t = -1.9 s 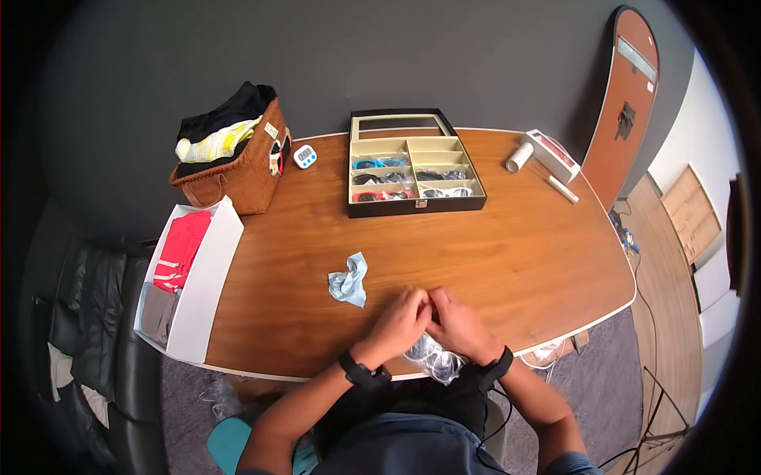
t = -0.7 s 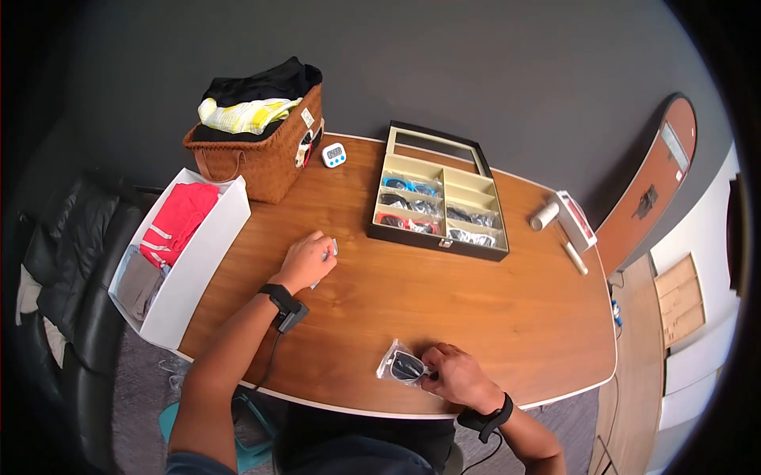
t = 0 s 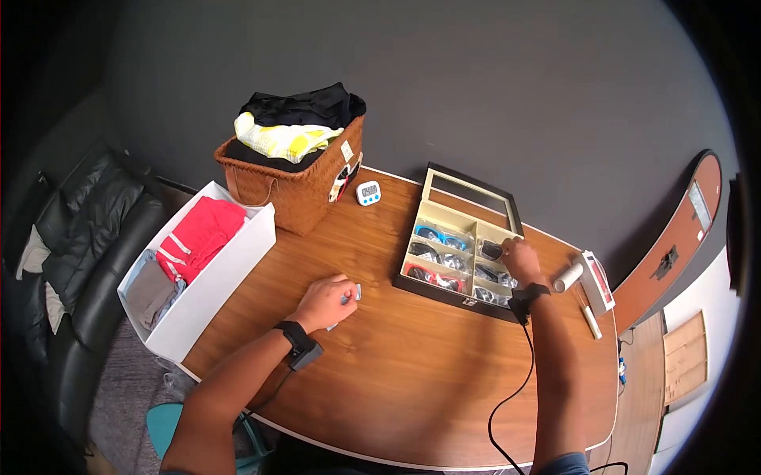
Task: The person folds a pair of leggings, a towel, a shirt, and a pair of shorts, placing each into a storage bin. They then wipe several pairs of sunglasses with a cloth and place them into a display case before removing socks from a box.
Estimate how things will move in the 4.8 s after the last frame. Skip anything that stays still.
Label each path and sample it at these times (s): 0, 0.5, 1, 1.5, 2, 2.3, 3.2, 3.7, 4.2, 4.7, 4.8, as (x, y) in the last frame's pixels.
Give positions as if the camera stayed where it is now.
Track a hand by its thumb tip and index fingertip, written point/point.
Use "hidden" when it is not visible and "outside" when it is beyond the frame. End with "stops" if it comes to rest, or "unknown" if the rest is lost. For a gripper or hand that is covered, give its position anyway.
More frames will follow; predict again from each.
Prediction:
white-framed sunglasses: (492, 297) (492, 297) (492, 297) (492, 297) (492, 297) (492, 297) (505, 285) (420, 376) (420, 374) (420, 384) (418, 389)
clear plastic sleeve: (495, 297) (495, 297) (495, 297) (495, 297) (495, 297) (495, 297) (508, 292) (425, 382) (426, 374) (427, 386) (424, 389)
light blue cleaning cloth: (353, 294) (354, 294) (352, 296) (352, 296) (353, 297) (355, 296) (354, 296) (342, 315) stops
left hand: (352, 299)/(350, 297) (353, 299)/(350, 297) (353, 299)/(349, 296) (353, 298)/(349, 295) (353, 300)/(349, 296) (354, 298)/(351, 295) (354, 298)/(350, 295) (409, 357)/(406, 354) (397, 357)/(403, 360) (396, 366)/(407, 368) (398, 371)/(409, 368)
right hand: (508, 255)/(506, 249) (502, 262)/(501, 254) (503, 267)/(502, 257) (524, 303)/(532, 288) (530, 316)/(529, 306) (525, 304)/(530, 293) (513, 303)/(513, 302) (435, 385)/(433, 378) (465, 389)/(463, 382) (465, 404)/(462, 387) (455, 410)/(452, 392)

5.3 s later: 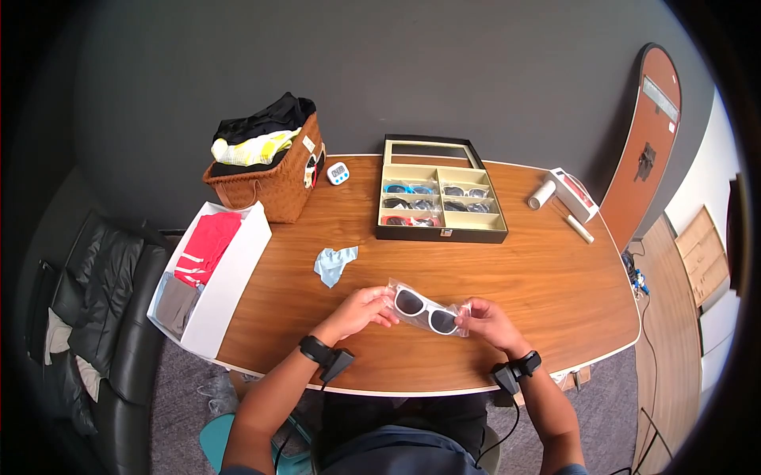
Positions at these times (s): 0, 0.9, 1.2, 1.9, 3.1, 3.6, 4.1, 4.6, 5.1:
white-framed sunglasses: (426, 310) (417, 305) (419, 304) (469, 290) (520, 242) (512, 241) stops
clear plastic sleeve: (427, 310) (411, 304) (412, 305) (386, 289) (403, 319) (424, 321) (419, 329) (427, 315) (422, 320)
left hand: (388, 297)/(397, 298) (384, 292)/(387, 292) (385, 292)/(387, 292) (356, 282)/(356, 283) (370, 306)/(370, 307) (393, 312)/(397, 309) (391, 302)/(393, 305) (386, 295)/(385, 291) (392, 295)/(395, 304)
right hand: (458, 320)/(458, 317) (450, 317)/(445, 314) (451, 315)/(444, 299) (491, 302)/(489, 291) (523, 264)/(536, 243) (445, 331)/(441, 320) (454, 331)/(451, 331) (472, 312)/(464, 303) (461, 327)/(453, 325)

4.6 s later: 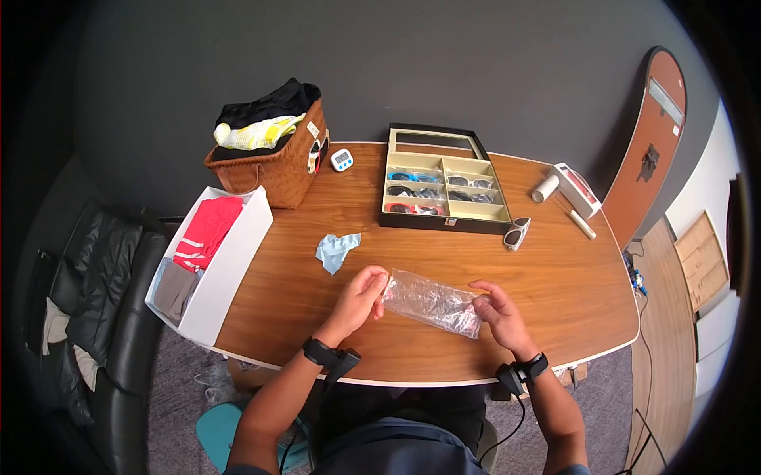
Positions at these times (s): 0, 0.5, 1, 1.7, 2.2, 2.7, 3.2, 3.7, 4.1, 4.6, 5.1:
black sunglasses: (471, 197) (471, 197) (471, 197) (471, 197) (480, 181) (422, 288) (417, 299) (432, 293) (528, 238) (539, 234) (539, 234)
clear plastic sleeve: (433, 303) (427, 307) (553, 230) hidden hidden (566, 244) stops
clear plastic sleeve: (474, 197) (474, 197) (474, 197) (474, 197) (481, 180) (426, 285) (424, 299) (420, 291) (405, 288) (405, 292) (443, 311)
left hand: (390, 282)/(389, 279) (396, 283)/(399, 292) (383, 265)/(383, 282) (382, 269)/(384, 283) (381, 268)/(384, 281) (398, 284)/(401, 283) (391, 285)/(392, 284) (378, 272)/(388, 278) (360, 266)/(368, 275) (363, 269)/(371, 279) (410, 280)/(414, 289)
right hand: (476, 301)/(469, 292) (465, 317)/(457, 315) (565, 252)/(562, 247) (501, 197)/(504, 196) (502, 170)/(501, 174) (465, 265)/(463, 270) (457, 300)/(449, 297) (470, 295)/(466, 297) (550, 261)/(547, 262) (546, 259)/(540, 258) (461, 321)/(454, 318)

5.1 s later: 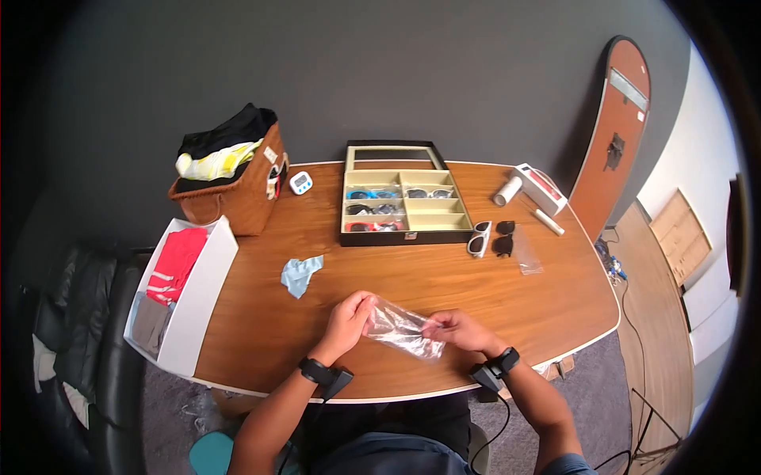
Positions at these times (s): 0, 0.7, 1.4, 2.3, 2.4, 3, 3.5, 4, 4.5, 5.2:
red-framed sunglasses: (373, 227) (373, 227) (373, 227) (373, 227) (373, 227) (369, 224) (366, 294) (370, 299) (382, 303) (517, 233)
clear plastic sleeve: (403, 328) (532, 238) (526, 251) (536, 258) stops
clear plastic sleeve: (377, 227) (377, 227) (377, 227) (377, 227) (377, 227) (373, 222) (368, 293) (375, 298) (385, 306) (380, 298)
left hand: (372, 299)/(377, 306) (358, 290)/(361, 298) (359, 295)/(360, 302) (361, 295)/(361, 302) (361, 295)/(361, 302) (359, 295)/(360, 300) (331, 282)/(343, 281) (342, 289)/(351, 286) (348, 290)/(353, 295) (342, 286)/(347, 297)
right hand: (428, 334)/(421, 331) (545, 254)/(542, 257) (538, 268)/(542, 264) (520, 243)/(526, 236) (481, 234)/(485, 231) (391, 214)/(394, 219) (408, 283)/(404, 285) (409, 292)/(406, 286) (413, 307)/(412, 306) (533, 246)/(531, 249)

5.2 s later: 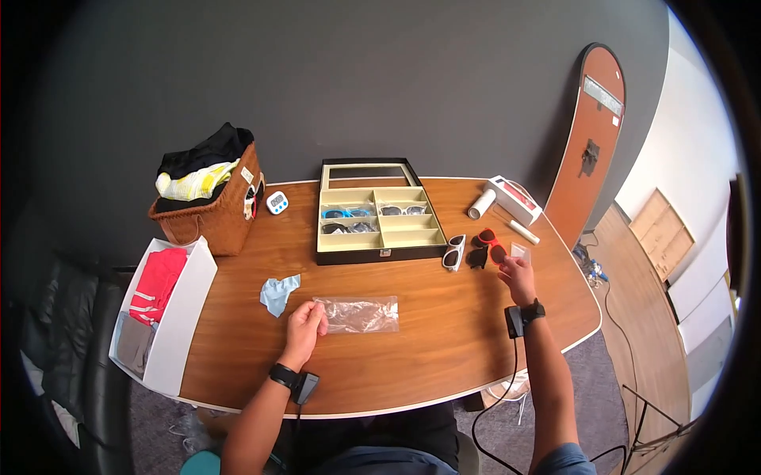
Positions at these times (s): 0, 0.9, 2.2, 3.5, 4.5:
cream-framed sunglasses: (403, 210) (403, 210) (403, 210) (393, 198) (350, 307)
red-framed sunglasses: (491, 245) (458, 232) stops
clear plastic sleeve: (403, 210) (403, 210) (403, 210) (389, 197) (349, 308)
clear plastic sleeve: (357, 315) (364, 337) (519, 267) stops
left hand: (319, 305)/(324, 315) (330, 316)/(335, 322) (338, 306)/(340, 302) (342, 309)/(341, 308) (316, 295)/(330, 295)
right hand: (507, 256)/(506, 260) (379, 339)/(378, 338) (523, 276)/(525, 271) (402, 200)/(404, 198) (388, 309)/(385, 307)

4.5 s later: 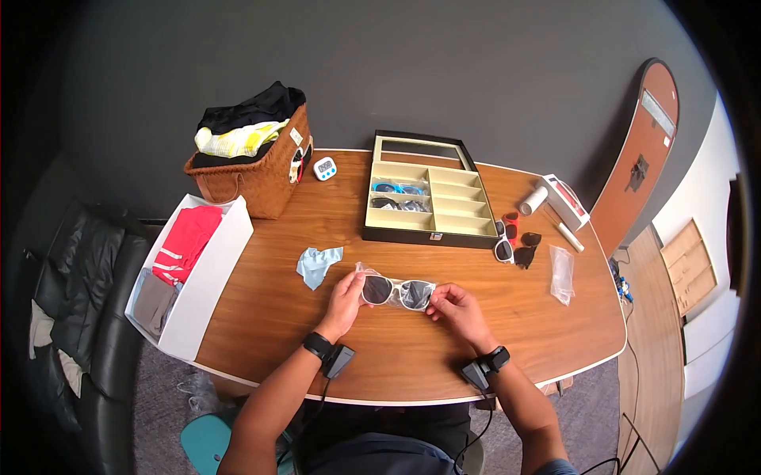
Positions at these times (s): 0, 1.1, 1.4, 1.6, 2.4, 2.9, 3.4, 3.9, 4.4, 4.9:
cream-framed sunglasses: (396, 291) (532, 249) (521, 245) stops
clear plastic sleeve: (392, 291) (396, 287) (404, 302) (399, 303) (397, 295) (399, 295) (395, 295) (405, 300) (408, 308) (411, 311)
left hand: (360, 273)/(375, 274) (352, 271)/(367, 277) (368, 277)/(379, 286) (368, 280)/(377, 286) (360, 273)/(370, 278) (359, 273)/(369, 278) (358, 272)/(368, 278) (368, 277)/(375, 283) (375, 281)/(381, 287) (379, 284)/(383, 285)
right hand: (434, 298)/(430, 295) (531, 261)/(536, 255) (451, 293)/(450, 280) (423, 311)/(422, 306) (427, 317)/(427, 311) (423, 326)/(422, 312) (423, 331)/(423, 322) (437, 302)/(436, 304) (443, 300)/(442, 299) (444, 317)/(440, 297)

